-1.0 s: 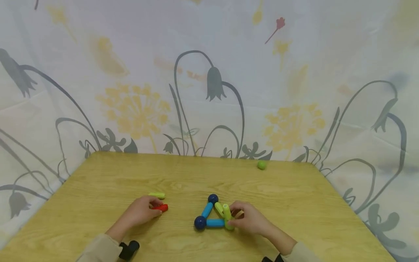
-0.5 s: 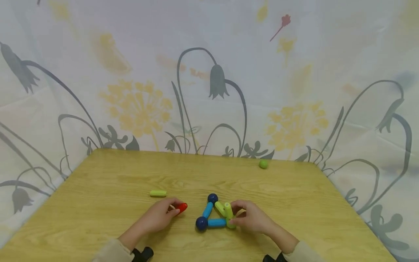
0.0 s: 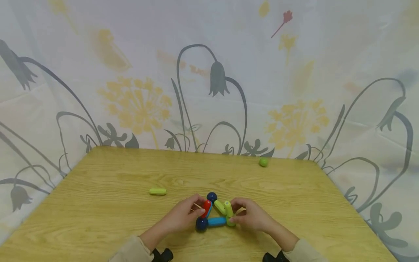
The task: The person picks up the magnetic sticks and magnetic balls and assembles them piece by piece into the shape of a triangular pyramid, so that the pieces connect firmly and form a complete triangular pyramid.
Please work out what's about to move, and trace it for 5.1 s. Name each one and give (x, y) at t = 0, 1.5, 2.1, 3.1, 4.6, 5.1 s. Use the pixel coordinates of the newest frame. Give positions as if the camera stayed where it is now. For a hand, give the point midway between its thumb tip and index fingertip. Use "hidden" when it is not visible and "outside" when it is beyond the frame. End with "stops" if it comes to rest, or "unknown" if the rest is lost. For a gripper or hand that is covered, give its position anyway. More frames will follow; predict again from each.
red magnetic stick: (206, 210) (211, 214) (211, 214) (211, 214) (228, 212) (228, 210)
light green magnetic stick: (157, 191) (157, 191) (160, 190) (178, 190) (209, 209) (210, 209)
left hand: (209, 206) (169, 190) (165, 191) (181, 190) (210, 205) (213, 207)
right hand: (229, 213) (230, 214) (229, 214) (230, 214) (229, 196) (228, 211)

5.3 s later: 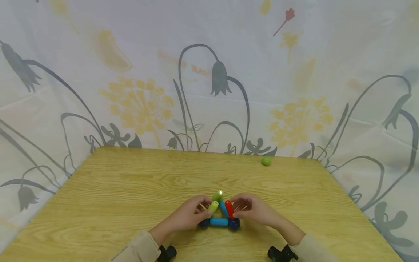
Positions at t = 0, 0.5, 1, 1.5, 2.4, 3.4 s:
green magnetic ball: (266, 161) (266, 161) (266, 161) (263, 164) (233, 190) (219, 197)
right hand: (233, 207) (256, 181) (268, 164) (264, 164) (233, 190) (229, 208)

